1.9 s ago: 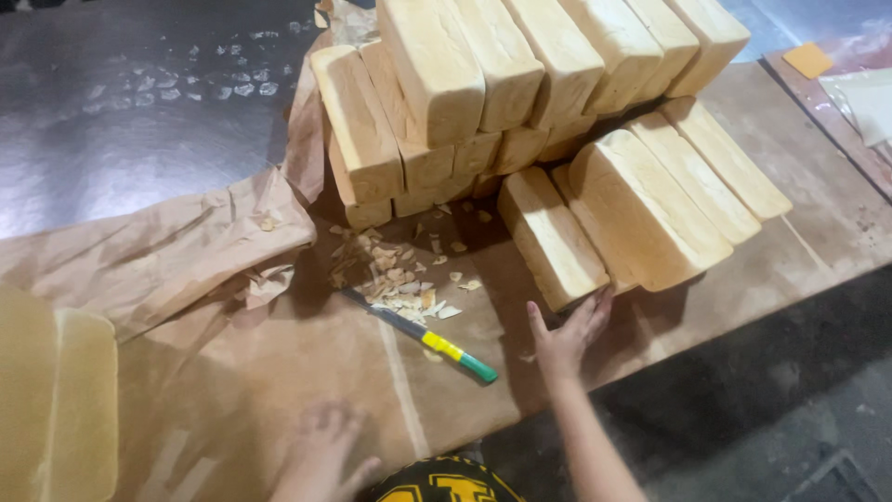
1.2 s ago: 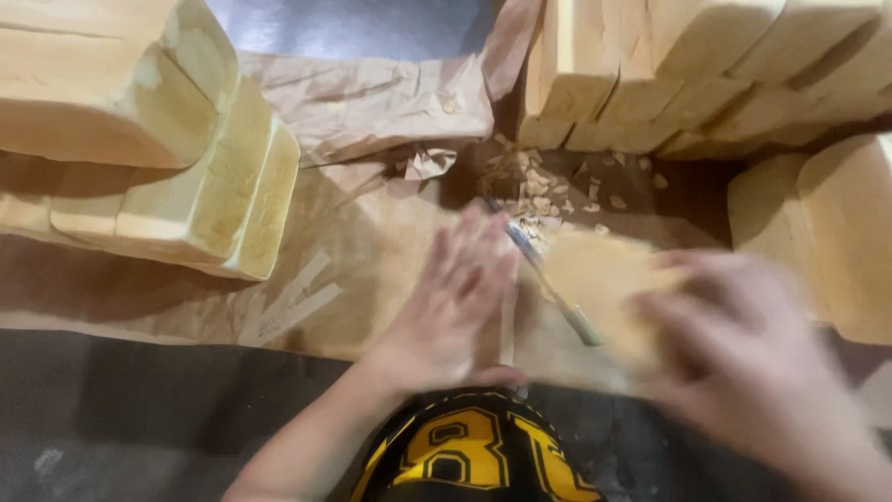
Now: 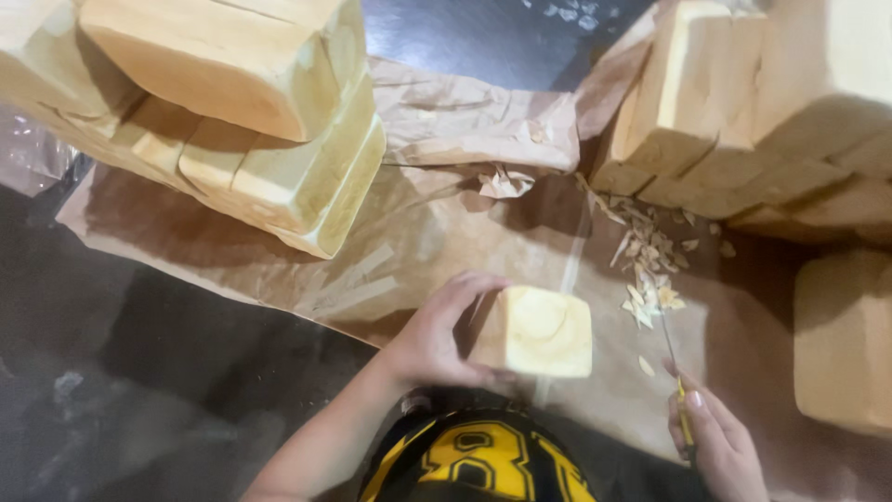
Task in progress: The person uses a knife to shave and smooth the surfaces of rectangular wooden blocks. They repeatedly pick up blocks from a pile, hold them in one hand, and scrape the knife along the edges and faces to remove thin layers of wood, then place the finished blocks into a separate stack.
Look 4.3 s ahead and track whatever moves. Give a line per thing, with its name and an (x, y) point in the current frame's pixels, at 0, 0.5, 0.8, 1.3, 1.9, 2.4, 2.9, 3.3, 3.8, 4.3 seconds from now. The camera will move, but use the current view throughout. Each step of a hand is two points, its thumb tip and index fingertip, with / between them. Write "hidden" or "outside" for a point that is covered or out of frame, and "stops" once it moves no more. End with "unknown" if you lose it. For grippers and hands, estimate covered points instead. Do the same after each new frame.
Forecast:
knife with green and yellow handle: (672, 365) (581, 398) (591, 398) (610, 385) (596, 352) (674, 374) (666, 238) (657, 342) (549, 246) (668, 355)
pale rectangular block: (530, 335) (534, 342) (533, 338) (522, 331) (513, 339) (509, 340) (521, 351) (461, 302) (450, 300) (512, 333)
left hand: (500, 382)/(504, 284) (501, 388)/(513, 288) (511, 391)/(508, 287) (500, 384)/(491, 284) (486, 392)/(485, 297) (478, 395)/(477, 297) (488, 398)/(493, 296) (519, 363)/(525, 293) (411, 356)/(358, 322) (499, 385)/(495, 280)
right hand: (682, 407)/(676, 384) (616, 428)/(604, 391) (612, 418)/(598, 380) (643, 431)/(640, 399) (637, 411)/(638, 383) (678, 388)/(687, 362) (632, 298)/(623, 284) (641, 364)/(641, 348) (539, 272)/(530, 255) (657, 375)/(649, 352)

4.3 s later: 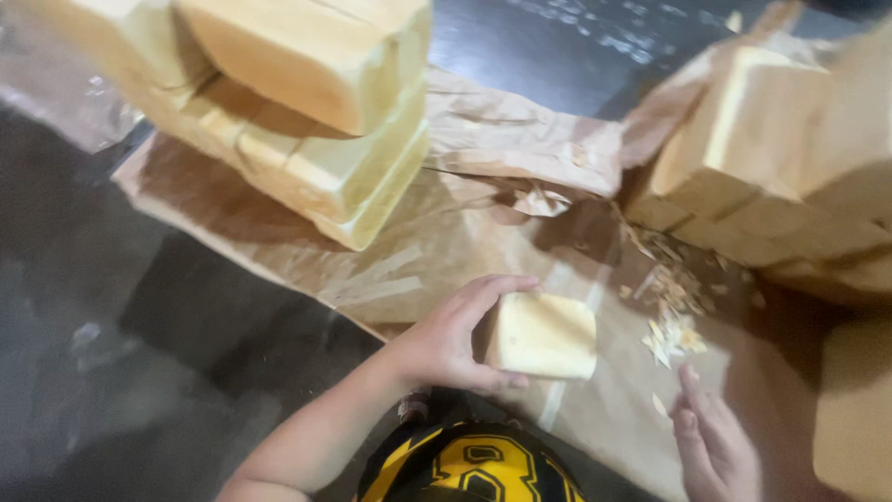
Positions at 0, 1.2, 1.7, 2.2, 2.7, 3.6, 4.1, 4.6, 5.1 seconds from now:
knife with green and yellow handle: (689, 390) (615, 371) (603, 386) (582, 407) (716, 397) (668, 423) (593, 338) stops
pale rectangular block: (537, 337) (569, 358) (561, 337) (577, 362) (554, 373) (527, 325) (549, 333) (540, 330) (541, 329)
left hand: (517, 386)/(528, 281) (550, 402)/(562, 303) (533, 383)/(541, 293) (564, 405)/(574, 312) (562, 412)/(583, 315) (484, 296)/(447, 263) (502, 353)/(496, 290) (494, 347)/(480, 278) (491, 354)/(482, 281)
right hand: (675, 408)/(669, 384) (653, 414)/(651, 381) (636, 441)/(638, 412) (593, 430)/(607, 380) (693, 382)/(701, 363) (659, 433)/(668, 403) (601, 364)/(596, 338) (599, 364)/(589, 336) (598, 359)/(590, 332)

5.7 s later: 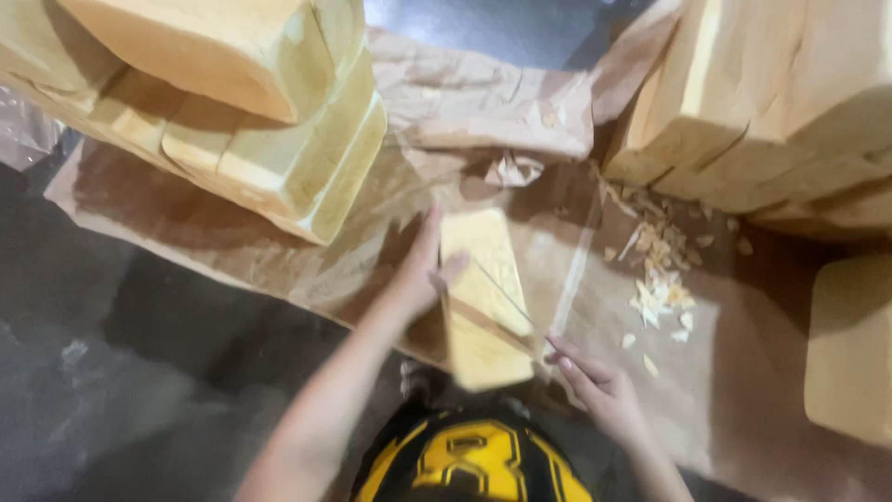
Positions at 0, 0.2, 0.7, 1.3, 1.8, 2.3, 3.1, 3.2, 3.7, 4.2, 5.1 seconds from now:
knife with green and yellow handle: (538, 332) (546, 326) (528, 334) (530, 326) (525, 338) (531, 331) (512, 258) (520, 273) (541, 270) (579, 282) (569, 253)
pale rectangular block: (485, 298) (468, 288) (471, 288) (469, 293) (472, 288) (473, 296) (472, 293) (470, 293) (472, 293) (468, 286) (415, 297)
left hand: (472, 253)/(436, 198) (466, 267)/(431, 222) (476, 337)/(424, 252) (475, 341)/(423, 258) (478, 342)/(428, 260) (477, 344)/(427, 260) (478, 346)/(428, 261) (477, 345)/(425, 260) (477, 343)/(427, 261) (501, 379)/(453, 276) (360, 315)/(348, 269)
right hand: (564, 358)/(553, 333) (561, 358)/(554, 328) (540, 356)/(529, 327) (543, 354)/(539, 326) (532, 367)/(531, 343) (542, 357)/(539, 331) (501, 288)/(515, 271) (518, 272)/(522, 265) (527, 293)/(531, 289) (562, 295)/(570, 271) (551, 275)/(558, 249)

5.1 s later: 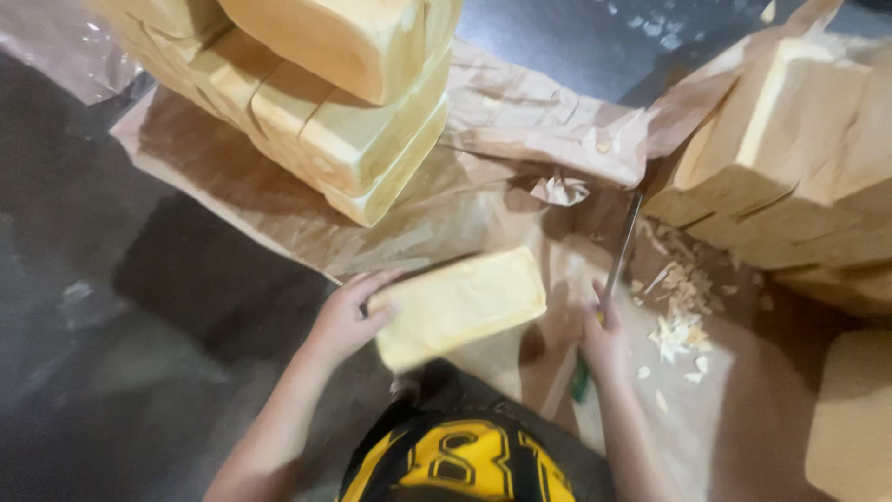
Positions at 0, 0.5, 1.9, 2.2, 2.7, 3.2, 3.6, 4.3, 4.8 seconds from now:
knife with green and yellow handle: (608, 296) (610, 329) hidden (581, 347) (581, 347) (581, 347) (581, 347) (610, 338) (599, 335)
pale rectangular block: (457, 307) (452, 305) (151, 29) (185, 25) (305, 61) stops
pale rectangular block: hidden hidden hidden hidden hidden outside outside (591, 341) (501, 268)
left hand: (404, 314)/(399, 268) (491, 324)/(504, 266) (172, 66)/(112, 19) (211, 55)/outside (402, 289)/(389, 211) (547, 224)/(542, 160) (475, 226)/(470, 189) (561, 403)/(592, 313) (451, 348)/(455, 242)
right hand: (581, 313)/(591, 289) (608, 334)/(597, 342) (286, 129)/(309, 32) (325, 126)/(329, 60) (459, 230)/(468, 196) (642, 446)/(652, 425) (827, 445)/outside (621, 386)/(636, 358) (582, 357)/(605, 349)

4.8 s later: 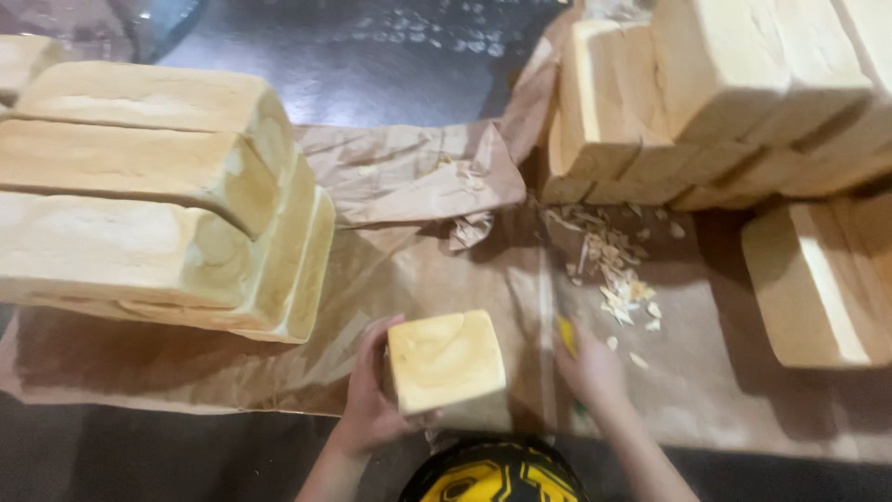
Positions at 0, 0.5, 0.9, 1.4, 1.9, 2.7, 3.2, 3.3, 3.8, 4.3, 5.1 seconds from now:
knife with green and yellow handle: (560, 314) (554, 285) (574, 325) (670, 370) (625, 393) (659, 384) (671, 397) (645, 397) (715, 362) (615, 309) (628, 370)
pale rectangular block: (443, 363) (505, 374) (603, 371) (626, 390) (625, 389) (634, 390) (625, 392) (624, 382) (621, 383) (517, 382) (549, 384)
pile of pale shavings: (613, 265) (613, 265) (693, 271) (681, 278) stops
left hand: (442, 419)/(397, 320) (467, 429)/(415, 330) (542, 420)/(493, 324) (596, 425)/(544, 321) (597, 434)/(557, 328) (600, 437)/(555, 328) (592, 434)/(554, 333) (591, 430)/(549, 331) (587, 429)/(542, 322) (495, 420)/(499, 333) (551, 440)/(517, 309)
right hand: (556, 341)/(571, 322) (563, 301)/(565, 292) (601, 352)/(605, 350) (651, 357)/(649, 339) (666, 424)/(648, 390) (676, 411)/(672, 381) (690, 413)/(691, 387) (676, 434)/(672, 405) (715, 378)/(722, 357) (600, 318)/(592, 304) (659, 408)/(644, 375)

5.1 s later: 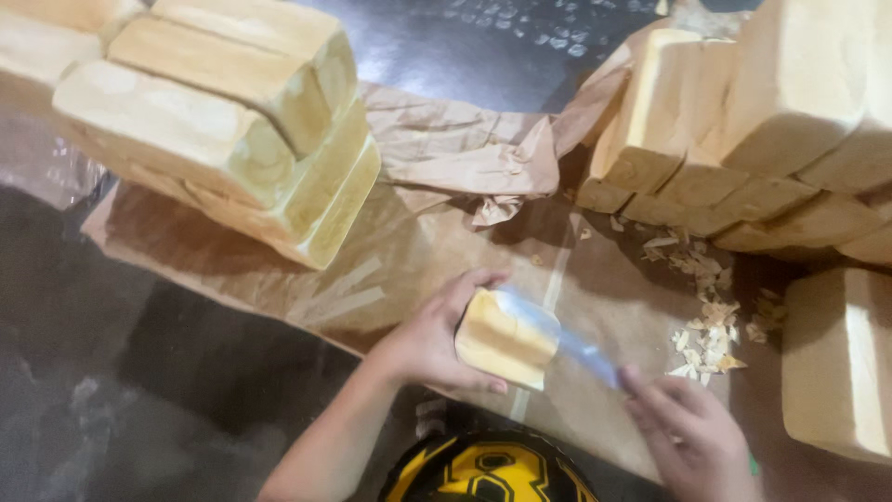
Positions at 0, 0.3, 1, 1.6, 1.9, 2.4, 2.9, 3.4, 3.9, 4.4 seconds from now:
knife with green and yellow handle: (606, 370) (577, 369) (621, 392) (698, 339) (658, 375) (601, 354) (544, 393) (542, 406) (630, 426) (648, 420)
pale rectangular block: (505, 339) (533, 355) (533, 365) (559, 371) (490, 352) (480, 334) stops
left hand: (502, 402)/(505, 276) (533, 411)/(521, 306) (546, 426)/(537, 321) (552, 425)/(559, 323) (545, 293)/(539, 262) (418, 385)/(393, 302) (430, 401)/(423, 341) (439, 395)/(424, 360) (522, 415)/(514, 347) (474, 408)/(464, 366)
right hand: (630, 418)/(621, 377) (598, 405)/(594, 375) (642, 415)/(637, 385) (679, 332)/(684, 321) (644, 396)/(637, 378) (602, 366)/(592, 344) (555, 411)/(541, 378) (558, 424)/(544, 387) (639, 452)/(630, 414) (645, 441)/(652, 403)

